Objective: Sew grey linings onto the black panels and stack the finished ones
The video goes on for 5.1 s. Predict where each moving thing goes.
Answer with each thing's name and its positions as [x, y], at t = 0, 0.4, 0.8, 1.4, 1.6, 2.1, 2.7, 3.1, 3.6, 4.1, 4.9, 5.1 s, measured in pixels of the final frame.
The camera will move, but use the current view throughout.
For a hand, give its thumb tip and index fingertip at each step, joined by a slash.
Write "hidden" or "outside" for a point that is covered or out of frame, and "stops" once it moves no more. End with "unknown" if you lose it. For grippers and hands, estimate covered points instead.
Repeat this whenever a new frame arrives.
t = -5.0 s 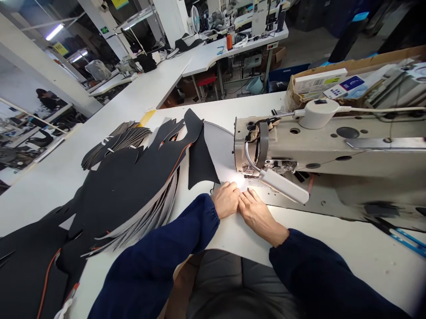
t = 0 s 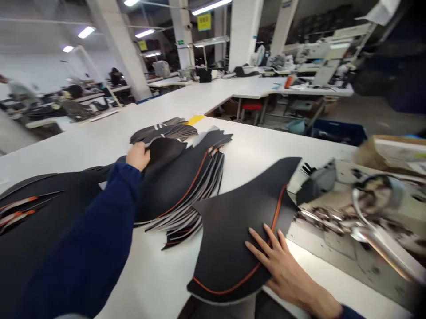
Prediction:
black panel with orange piping: [236, 230] [222, 279] [241, 209] [250, 208] [251, 207] [257, 206] [253, 211] [249, 215] [249, 207] [253, 199] [257, 187] [257, 183]
grey lining piece: [162, 155] [261, 226] [235, 290] [239, 285] [242, 284] [250, 281] [247, 290] [254, 246] [263, 230] [269, 220] [273, 211] [272, 206]
left hand: [149, 151]/[147, 148] [248, 264]/[244, 262] [278, 221]/[269, 202] [282, 239]/[288, 228] [285, 239]/[290, 227] [293, 239]/[297, 228] [293, 255]/[295, 229] [284, 273]/[289, 257] [287, 267]/[289, 251] [291, 254]/[290, 246] [282, 250]/[282, 246] [290, 248]/[285, 243]
right hand: [271, 274]/[247, 244] [252, 307]/[236, 272] [259, 297]/[245, 282] [256, 311]/[254, 288] [259, 310]/[256, 289] [267, 311]/[262, 287] [272, 298]/[264, 285] outside/[257, 301] [276, 308]/[269, 280] [271, 304]/[266, 279] [280, 271]/[273, 260] [283, 263]/[274, 250]

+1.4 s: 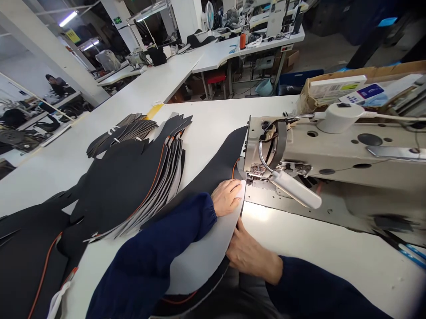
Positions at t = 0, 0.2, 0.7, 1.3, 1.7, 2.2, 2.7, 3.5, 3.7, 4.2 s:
black panel with orange piping: [210, 182] [210, 180] [215, 178] [211, 184] [207, 189] [207, 182] [210, 173] [212, 161] [211, 157] [212, 154]
grey lining piece: [205, 250] [207, 248] [215, 243] [213, 251] [217, 213] [224, 197] [228, 187] [230, 177] [229, 173] [230, 170]
left hand: [240, 199]/[245, 188] [242, 198]/[246, 187] [248, 196]/[252, 185] [250, 209]/[251, 186] [239, 226]/[246, 212] [243, 221]/[246, 207] [246, 209]/[247, 203] [239, 208]/[241, 205] [246, 204]/[244, 201] [226, 209]/[237, 203]
right hand: [224, 263]/[222, 246] [226, 262]/[224, 246] [233, 260]/[229, 243] [235, 249]/[230, 241] [228, 279]/[223, 256] [240, 255]/[233, 236] [235, 253]/[230, 236] [241, 226]/[235, 219] [244, 218]/[236, 210] [228, 226]/[226, 220]

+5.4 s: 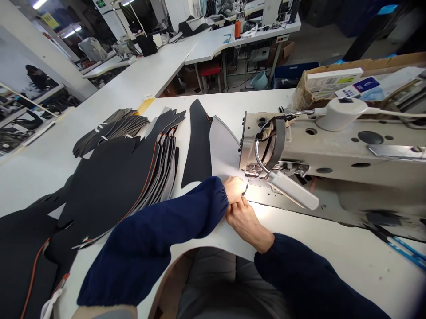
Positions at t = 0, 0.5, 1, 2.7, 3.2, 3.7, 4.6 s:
grey lining piece: [224, 155] [222, 152] [223, 151] [223, 149] [222, 147] [222, 145] [222, 140]
left hand: [240, 194]/[238, 193] [244, 187]/[244, 188] [238, 196]/[243, 189] [240, 191]/[241, 184] [235, 189]/[238, 178] [239, 188]/[241, 186] [242, 183]/[243, 179]
right hand: [235, 209]/[230, 204] [235, 209]/[232, 203] [242, 204]/[238, 193] unknown

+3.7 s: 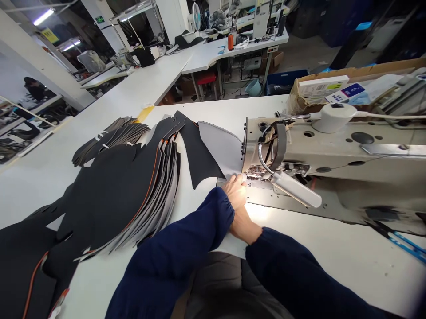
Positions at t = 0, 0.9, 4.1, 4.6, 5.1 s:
black panel with orange piping: [126, 191] [126, 191] [188, 214] [183, 197] [205, 182]
grey lining piece: hidden hidden [101, 167] [200, 258] [205, 259]
left hand: [242, 191]/[244, 189] [244, 186]/[245, 182] [85, 175]/[84, 174] [217, 237]/[210, 240] [238, 195]/[241, 181]
right hand: [218, 211]/[214, 203] [246, 224]/[241, 214] [222, 238]/[202, 225] [221, 238]/[220, 223] [227, 252]/[226, 248]

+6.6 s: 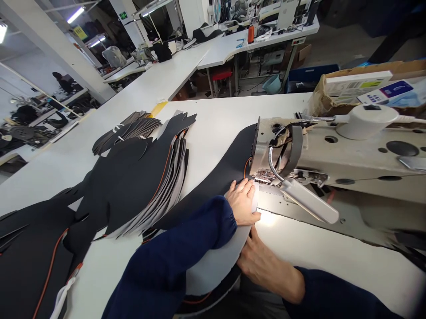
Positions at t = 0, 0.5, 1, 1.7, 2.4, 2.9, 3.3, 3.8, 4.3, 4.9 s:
black panel with orange piping: [214, 184] [211, 190] [210, 184] [216, 167] [214, 159] [216, 155] [213, 154] [209, 153] stops
grey lining piece: [214, 257] [221, 215] [229, 197] [234, 186] [234, 175] [235, 170] [237, 167] [235, 161] [234, 157] [234, 157]
left hand: [259, 212]/[256, 187] [246, 228]/[250, 205] [251, 223]/[251, 203] [248, 217]/[250, 205] [248, 206]/[250, 201] [232, 209]/[244, 202] [246, 209]/[245, 203] [247, 205]/[245, 203] [252, 201]/[250, 197] [243, 206]/[247, 197]
right hand: [238, 258]/[234, 252] [234, 279]/[231, 256] [247, 252]/[239, 239] [247, 246]/[240, 236] [248, 226]/[240, 217] [233, 227]/[230, 218] [242, 224]/[237, 213] [238, 221]/[234, 212] [242, 220]/[237, 208] [237, 215]/[240, 203]

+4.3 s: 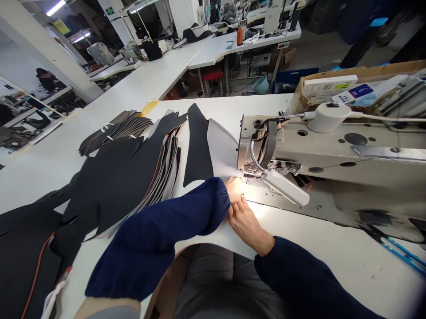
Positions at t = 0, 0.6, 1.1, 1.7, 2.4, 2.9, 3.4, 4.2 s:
black panel with orange piping: [198, 151] [199, 152] [200, 150] [199, 150] [197, 149] [195, 147] [212, 175] [213, 178]
grey lining piece: [224, 153] [224, 153] [224, 151] [223, 150] [222, 146] [220, 142] hidden hidden
left hand: [241, 194]/[240, 190] [233, 198]/[237, 191] [230, 198]/[238, 183] [232, 192]/[238, 191] [239, 190]/[241, 184] [241, 184]/[241, 180] unknown
right hand: [233, 211]/[227, 201] [227, 207]/[230, 196] [234, 200]/[234, 191] [246, 201]/[243, 200] [244, 191]/[241, 188] [245, 193]/[242, 189] [248, 206]/[248, 207] [250, 208]/[248, 209]

